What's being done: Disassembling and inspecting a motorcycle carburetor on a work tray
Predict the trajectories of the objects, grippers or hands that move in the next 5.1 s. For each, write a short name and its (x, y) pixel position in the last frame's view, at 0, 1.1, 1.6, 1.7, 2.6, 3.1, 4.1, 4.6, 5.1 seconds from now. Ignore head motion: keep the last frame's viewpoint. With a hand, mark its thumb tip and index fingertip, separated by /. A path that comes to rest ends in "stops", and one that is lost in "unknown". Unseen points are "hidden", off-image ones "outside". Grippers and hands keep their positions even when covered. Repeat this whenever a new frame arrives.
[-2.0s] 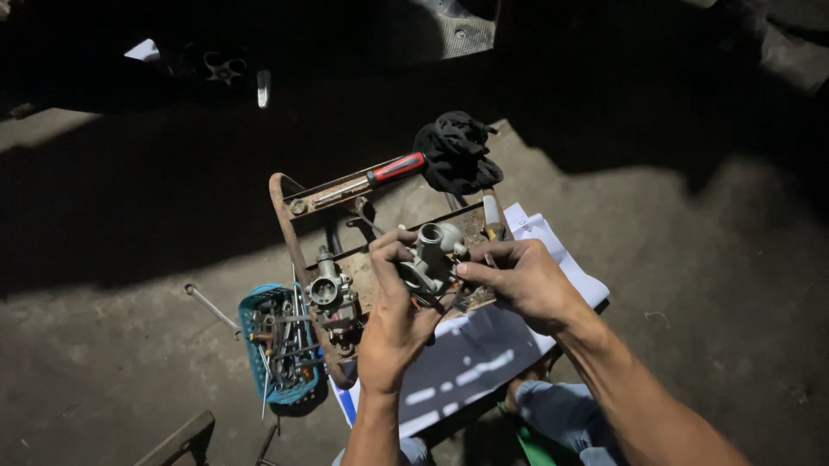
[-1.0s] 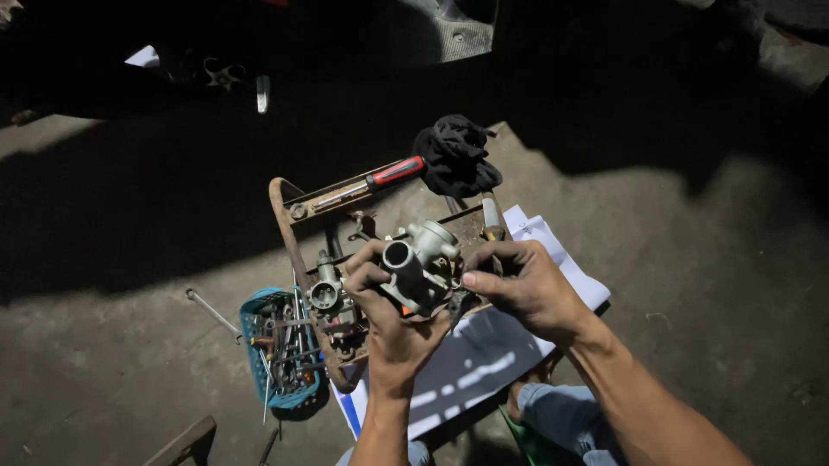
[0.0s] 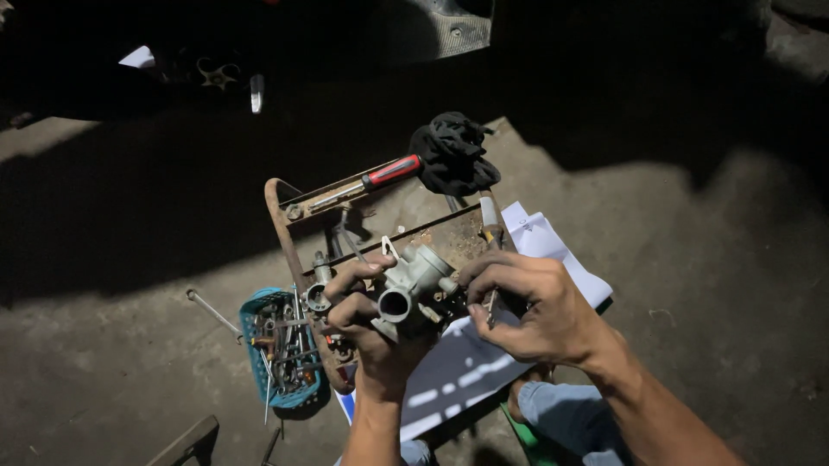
silver carburetor: (417, 287) (425, 288) (425, 288) (418, 285) (428, 283) (426, 277) (416, 260) (416, 264) (426, 269)
flat metal bracket: (492, 308) (502, 322) (496, 330) (498, 334) (510, 340) (498, 310) (484, 294) stops
left hand: (428, 289)/(371, 304) (436, 294)/(381, 307) (443, 293)/(383, 302) (446, 287)/(385, 289) (473, 330)/(405, 275) (477, 318)/(389, 245) (476, 318)/(386, 242) (466, 314)/(385, 248) (471, 306)/(396, 249)
right hand: (477, 317)/(474, 305) (489, 324)/(476, 300) (494, 332)/(472, 304) (507, 337)/(472, 302) (505, 348)/(479, 312) (496, 316)/(469, 291) (488, 295)/(461, 271) (477, 297)/(453, 274) (494, 308)/(465, 276)

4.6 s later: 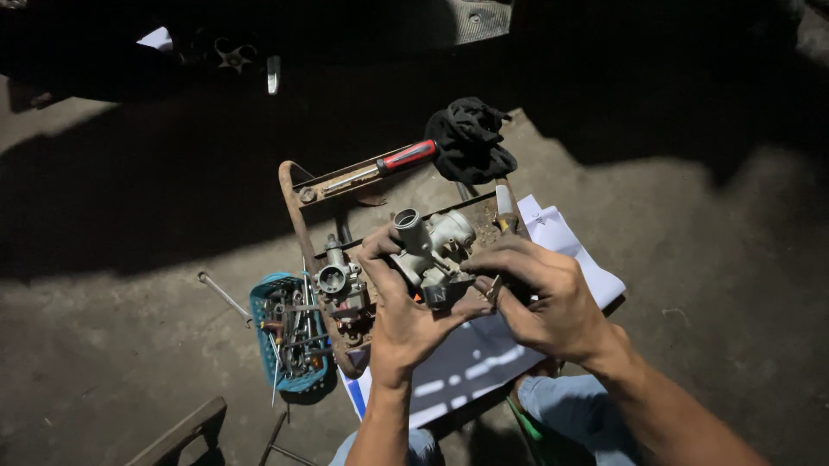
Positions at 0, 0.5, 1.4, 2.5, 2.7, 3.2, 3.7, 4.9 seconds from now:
flat metal bracket: (495, 290) (500, 293) (494, 303) (499, 306) (492, 312) (485, 321) (480, 317) (504, 317)
left hand: (482, 306)/(401, 236) (487, 298)/(412, 237) (460, 296)/(396, 250) (442, 299)/(386, 237) (449, 296)/(398, 236) (446, 296)/(392, 235) (442, 298)/(422, 269) (434, 300)/(392, 243)
right hand: (493, 289)/(469, 265) (509, 301)/(481, 268) (484, 300)/(471, 275) (466, 300)/(468, 267) (490, 303)/(459, 277) (474, 302)/(457, 277) (475, 303)/(456, 275) (469, 305)/(468, 279)

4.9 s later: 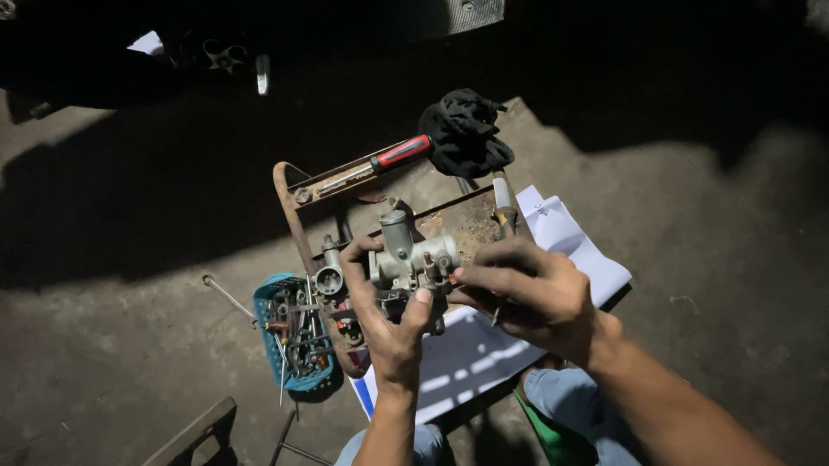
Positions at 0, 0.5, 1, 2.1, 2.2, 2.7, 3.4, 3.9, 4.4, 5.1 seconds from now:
silver carburetor: (411, 260) (417, 255) (423, 257) (435, 265) (432, 265) (433, 262) (417, 267) (432, 271) (448, 291) (460, 296)
flat metal bracket: (497, 313) (489, 315) (504, 294) (513, 289) (512, 290) (498, 327) (510, 295) (551, 286) (565, 290) (580, 273)
left hand: (426, 298)/(383, 241) (437, 287)/(390, 233) (451, 291)/(398, 242) (427, 281)/(424, 234) (424, 283)/(418, 242) (432, 274)/(415, 228) (447, 310)/(380, 262) (446, 296)/(406, 293) (471, 299)/(425, 333) (503, 328)/(452, 339)
right hand: (462, 302)/(459, 277) (472, 291)/(453, 273) (467, 280)/(465, 264) (471, 273)/(468, 263) (470, 272)/(466, 262) (464, 292)/(450, 288) (461, 297)/(463, 270) (479, 287)/(475, 266) (493, 293)/(482, 270) (509, 292)/(498, 283)

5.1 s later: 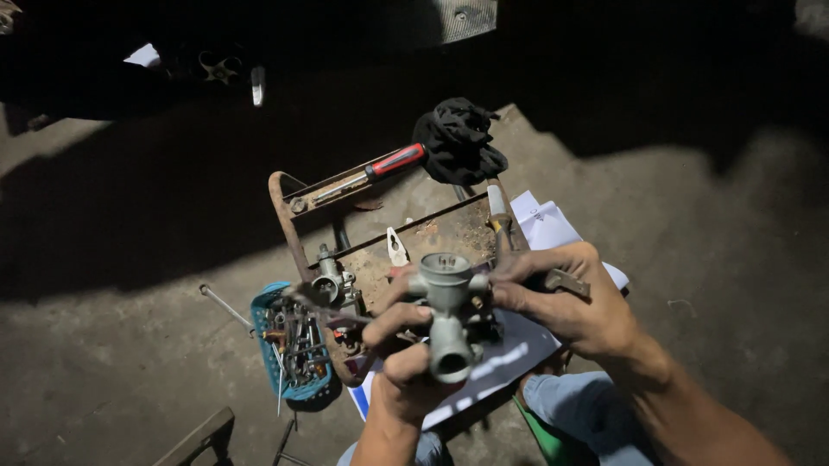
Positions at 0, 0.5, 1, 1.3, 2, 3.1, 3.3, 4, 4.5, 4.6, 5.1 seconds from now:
silver carburetor: (448, 308) (418, 278) (417, 276) (416, 276) (421, 278) (407, 289) (404, 290) (404, 266) (437, 270) (435, 268) (413, 261)
flat metal bracket: (566, 283) (521, 262) (533, 264) (536, 260) (543, 259) (528, 292) (522, 294) hidden hidden hidden hidden
left hand: (493, 339)/(439, 353) (468, 310)/(395, 284) (455, 332)/(392, 287) (460, 335)/(385, 289) (454, 341)/(391, 285) (443, 320)/(373, 286) (438, 322)/(368, 283) (423, 290)/(372, 248) (465, 297)/(418, 243) (463, 294)/(415, 244) (449, 290)/(397, 238)
right hand: (496, 304)/(485, 294) (459, 280)/(446, 242) (468, 270)/(467, 268) (468, 268)/(461, 259) (469, 274)/(468, 257) (460, 305)/(466, 297) (456, 304)/(467, 302) (480, 271)/(468, 247) (475, 267)/(466, 243) (472, 261)/(464, 244) (435, 257)/(425, 238)

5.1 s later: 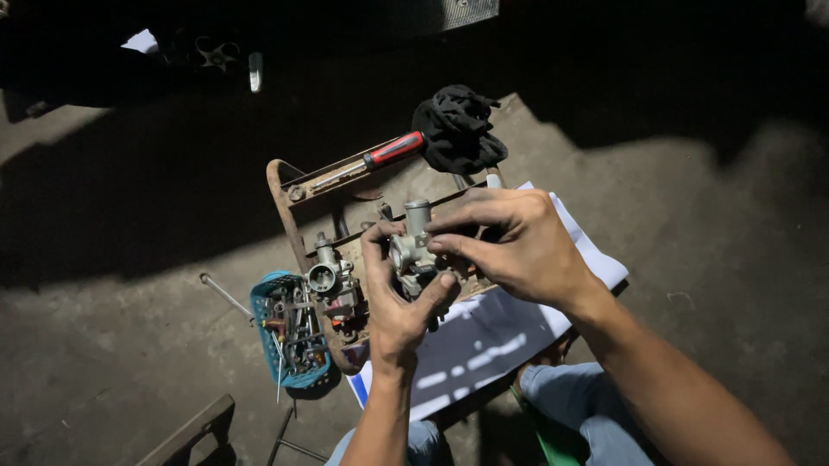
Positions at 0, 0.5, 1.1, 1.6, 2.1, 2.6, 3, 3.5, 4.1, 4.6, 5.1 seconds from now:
silver carburetor: (417, 251) (406, 248) (414, 252) (414, 253) (410, 257) (389, 246) (397, 238) (398, 223) (376, 226) (335, 223) (368, 224)
flat metal bracket: hidden hidden hidden hidden hidden (384, 244) (390, 238) (391, 224) (364, 230) (319, 229) (357, 223)
knife with dark and yellow handle: (494, 181) (494, 181) (494, 181) (494, 181) (494, 181) (494, 181) (494, 181) (494, 181) (494, 181) (523, 219) (457, 233)
left hand: (454, 281)/(401, 227) (438, 274)/(392, 223) (443, 277)/(401, 230) (440, 281)/(400, 229) (440, 283)/(397, 227) (407, 275)/(367, 233) (421, 265)/(379, 215) (414, 251)/(402, 218) (413, 252)/(381, 209) (348, 236)/(327, 210) (390, 247)/(373, 228)
right hand: (440, 247)/(430, 228) (428, 232)/(423, 214) (428, 240)/(425, 218) (429, 235)/(423, 214) (418, 256)/(398, 232) (423, 274)/(430, 215) (420, 264)/(430, 209) (448, 212)/(434, 189) (484, 167)/(501, 153) (514, 222)/(543, 197) (464, 227)/(479, 214)

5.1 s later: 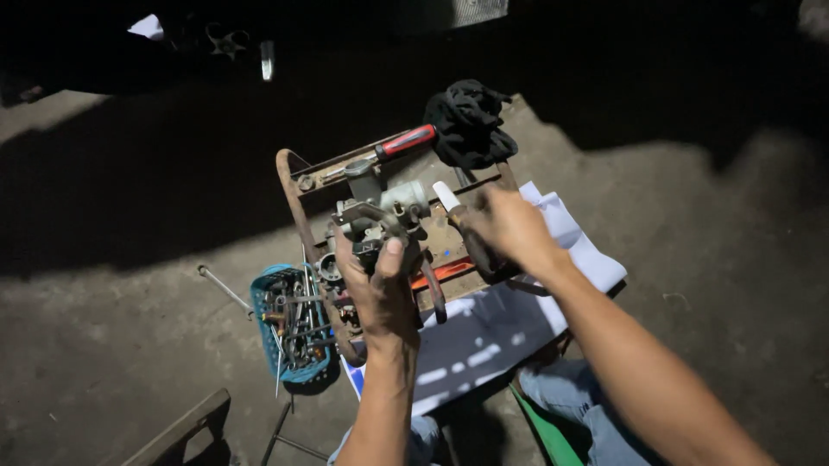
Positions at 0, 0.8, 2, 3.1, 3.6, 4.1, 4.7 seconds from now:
silver carburetor: (381, 215) (383, 221) (409, 218) (393, 223) stops
flat metal bracket: (369, 214) (365, 217) (423, 204) hidden hidden hidden hidden
knife with dark and yellow handle: (465, 228) (446, 200) stops
left hand: (403, 238)/(385, 219) (394, 239)/(381, 223) (458, 243)/(398, 205) (467, 248)/(373, 215) (455, 242)/(365, 217) (460, 241)/(360, 219) (448, 240)/(363, 219)
right hand: (469, 223)/(483, 211) (510, 188)/(503, 170) (455, 220)/(448, 218) (440, 230)/(440, 229) (442, 226)/(441, 232) (438, 222)/(447, 230) (450, 230)/(440, 226)

